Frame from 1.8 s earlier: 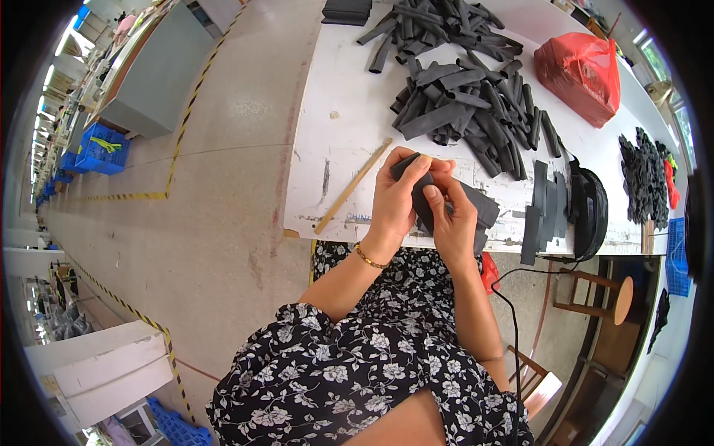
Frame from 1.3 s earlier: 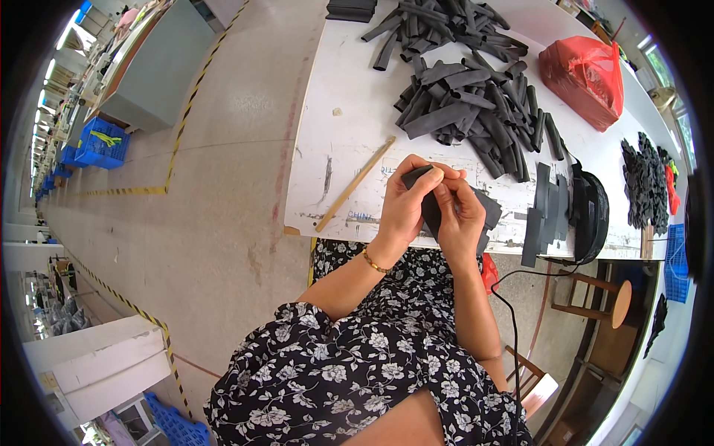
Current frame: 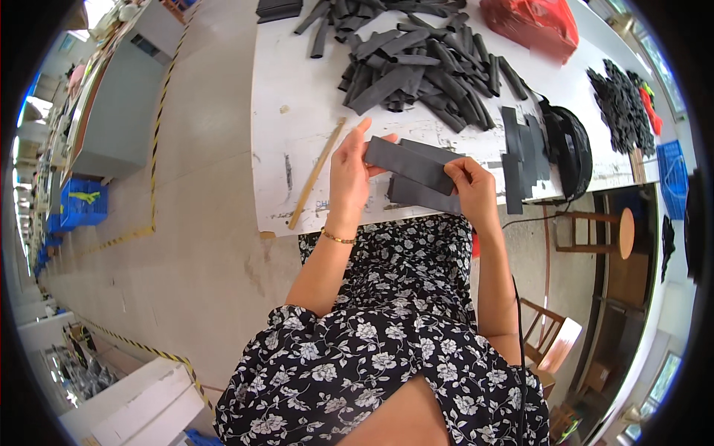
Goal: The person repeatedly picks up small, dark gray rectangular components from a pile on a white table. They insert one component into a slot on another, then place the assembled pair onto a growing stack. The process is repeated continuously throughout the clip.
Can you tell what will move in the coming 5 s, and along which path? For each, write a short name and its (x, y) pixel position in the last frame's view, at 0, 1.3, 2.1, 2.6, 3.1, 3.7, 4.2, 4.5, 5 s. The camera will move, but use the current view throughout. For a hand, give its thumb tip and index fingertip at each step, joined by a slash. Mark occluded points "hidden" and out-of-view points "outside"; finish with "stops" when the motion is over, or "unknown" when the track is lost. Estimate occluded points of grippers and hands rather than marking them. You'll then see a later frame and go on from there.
dark gray fabric sleeve: (411, 165) (442, 163) hidden hidden hidden hidden hidden hidden hidden
dark gray fabric sleeve: (379, 89) (386, 116) (400, 130) (372, 120) (368, 125) (383, 144) (377, 147) (376, 148) (354, 131)
flat dark insert strip: (512, 184) (529, 148) (477, 166) (433, 163) (423, 164) (429, 166) hidden hidden hidden
left hand: (363, 130)/(373, 123) (384, 113)/(393, 114) (401, 124)/(408, 123) (415, 126)/(426, 120) (406, 131)/(420, 133) (387, 126)/(406, 127) (388, 131)/(405, 133) (384, 130)/(403, 131) (342, 111)/(363, 90)
right hand: (449, 167)/(447, 170) (529, 156)/(532, 146) (449, 166)/(450, 147) (422, 174)/(436, 138) (424, 184)/(432, 166) (432, 180)/(434, 168) (425, 174)/(425, 168) (421, 173)/(422, 166) (450, 153)/(448, 151)

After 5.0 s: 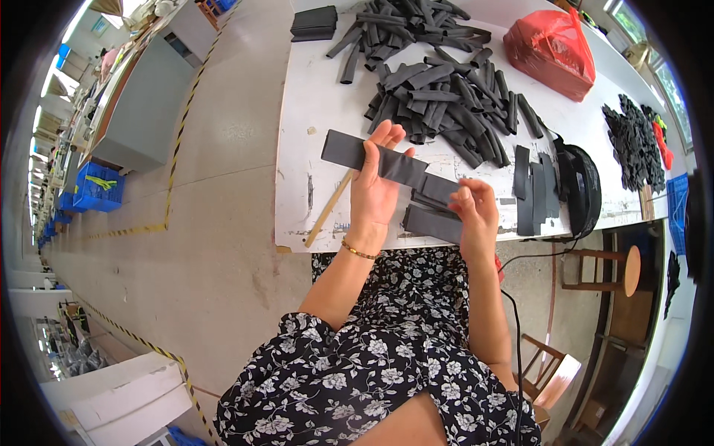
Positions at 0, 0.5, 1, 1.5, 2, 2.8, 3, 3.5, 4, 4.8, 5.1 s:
dark gray fabric sleeve: (376, 161) (404, 183) (414, 185) (427, 184) (436, 204) (442, 190) stops
dark gray fabric sleeve: hidden hidden hidden hidden hidden hidden hidden hidden hidden (404, 76) (419, 78)
left hand: (366, 141)/(387, 122) (366, 160)/(370, 156) (373, 161)/(381, 145) (399, 174)/(403, 182) (410, 173)/(412, 174) (422, 181)/(427, 189) (438, 193)/(439, 202) (447, 205)/(449, 210) (418, 186)/(421, 194) (440, 82)/(437, 81) (420, 103)/(416, 100)
right hand: (463, 187)/(461, 185) (449, 188)/(453, 190) (455, 206)/(455, 192) (472, 199)/(466, 191) (467, 201)/(460, 204) (478, 194)/(470, 197) (476, 196)/(468, 200) (475, 198)/(469, 201) (474, 201)/(476, 199) (522, 192)/(537, 191) (514, 168)/(528, 165)

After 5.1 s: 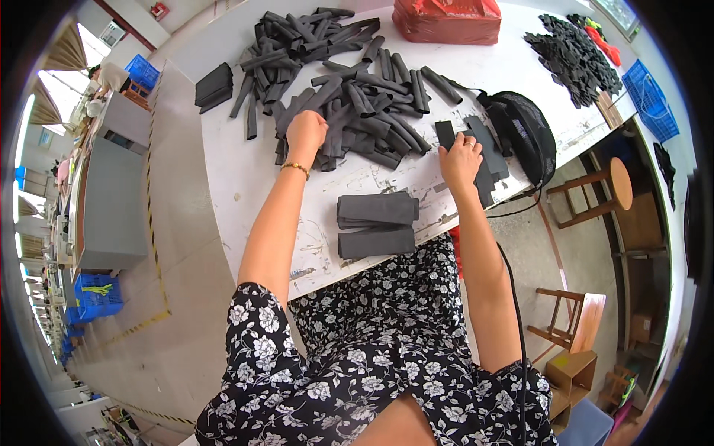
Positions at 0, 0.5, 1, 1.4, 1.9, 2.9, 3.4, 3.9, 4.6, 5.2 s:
dark gray fabric sleeve: (316, 103) (319, 160) (314, 183) (308, 193) (318, 197) (289, 217) (301, 215) (362, 252) (285, 223) (286, 235)
flat dark insert strip: (447, 140) (463, 136) (372, 220) (359, 236) (373, 225) (331, 246) (345, 250) hidden hidden hidden
left hand: (326, 126)/(322, 125) (317, 166)/(325, 155) (325, 188)/(324, 176) (312, 185)/(321, 182) (324, 189)/(331, 186) (318, 204)/(341, 202) (334, 212)/(355, 207) (387, 285)/(400, 293) (316, 221)/(337, 218) (272, 217)/(291, 202)
right hand: (445, 146)/(460, 137) (470, 144)/(473, 141) (375, 228)/(381, 193) (373, 241)/(370, 212) (367, 221)/(366, 203) (354, 238)/(348, 221) (359, 220)/(365, 200) (313, 137)/(326, 162) (344, 255)/(343, 253) (349, 249)/(349, 250)

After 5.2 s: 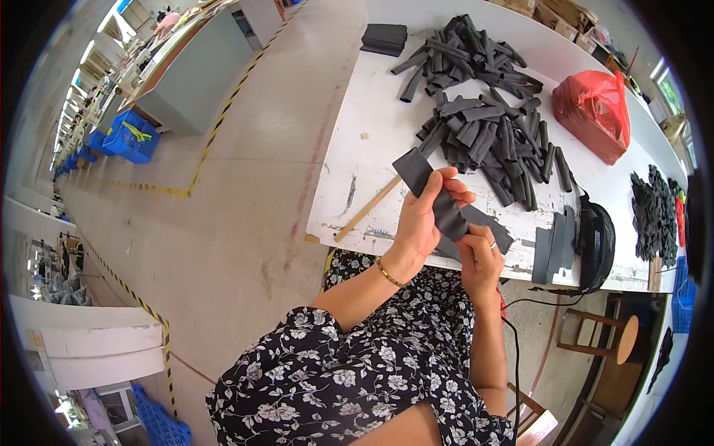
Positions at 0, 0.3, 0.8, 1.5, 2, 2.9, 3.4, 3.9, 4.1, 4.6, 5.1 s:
dark gray fabric sleeve: (431, 194) (432, 197) (435, 209) (444, 207) (480, 227) (474, 224) (474, 224) (474, 224) (474, 224) hidden hidden
dark gray fabric sleeve: hidden hidden hidden hidden hidden (440, 97) (469, 157) (459, 178) (452, 178) (433, 176) (432, 176)
flat dark insert strip: (541, 255) (541, 255) (541, 255) (541, 255) (541, 255) (535, 250) (536, 232) (534, 227) (526, 238) (486, 237) (498, 242)
left hand: (434, 172)/(451, 173) (425, 163)/(441, 164) (401, 174)/(405, 168) (406, 180)/(407, 176) (440, 160)/(438, 156) (437, 93)/(436, 98) (464, 163)/(473, 166) (462, 184)/(464, 177) (455, 182)/(458, 178) (442, 175)/(449, 175) (444, 176)/(449, 174)
right hand: (460, 240)/(465, 240) (460, 241)/(465, 241) (471, 254)/(470, 245) (482, 217)/(484, 221) (509, 234)/(510, 236) (530, 260)/(532, 258) (515, 222)/(521, 207) (506, 214)/(506, 212) (494, 221)/(498, 216) (473, 244)/(488, 230) (484, 251)/(504, 223)

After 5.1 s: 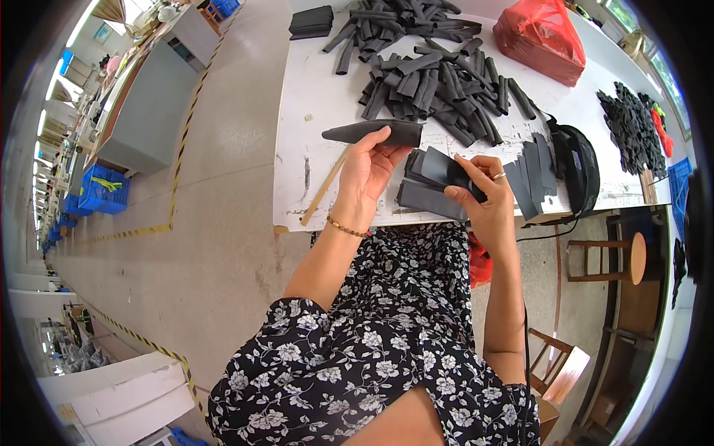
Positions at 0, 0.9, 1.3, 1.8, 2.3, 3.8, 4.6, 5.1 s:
dark gray fabric sleeve: (374, 133) (392, 138) (368, 134) (350, 140) (371, 151) (384, 167) (438, 197) (439, 171)
flat dark insert strip: (453, 174) (464, 169) (429, 175) (414, 177) (420, 172) hidden hidden hidden
left hand: (385, 129)/(391, 126) (397, 137)/(402, 131) (411, 145)/(402, 122) (387, 135)/(409, 134) (377, 129)/(397, 123) (351, 156)/(354, 148) (412, 180)/(407, 176) (359, 92)/(354, 92)
right hand: (448, 192)/(460, 158) (453, 173)/(450, 155) (422, 184)/(437, 145) (427, 202)/(437, 183) (434, 190)/(438, 183) (430, 182)/(438, 176) (474, 194)/(477, 195) (512, 186)/(520, 183)

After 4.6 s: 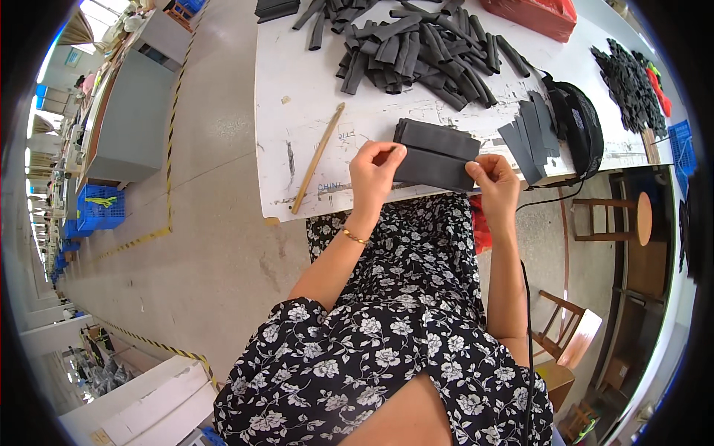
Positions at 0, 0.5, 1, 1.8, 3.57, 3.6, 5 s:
dark gray fabric sleeve: (433, 168) (431, 139) (431, 139) (431, 139) hidden hidden hidden
dark gray fabric sleeve: (353, 75) (353, 75) (361, 77) (343, 114) (349, 117) (347, 118) (343, 128)
flat dark insert strip: hidden (524, 142) (521, 133) (437, 157) (452, 149) (450, 150) (422, 149)
left hand: (402, 152)/(397, 149) (338, 64)/(332, 65) (359, 81)/(351, 82) (357, 101)/(358, 103) (391, 124)/(372, 100) (396, 129)/(371, 100) (347, 106)/(371, 96)
right hand: (471, 162)/(475, 163) (512, 150)/(519, 146) (529, 141)/(528, 134) (427, 174)/(429, 139) (428, 152)/(426, 128) (423, 152)/(423, 126) (426, 167)/(430, 159)

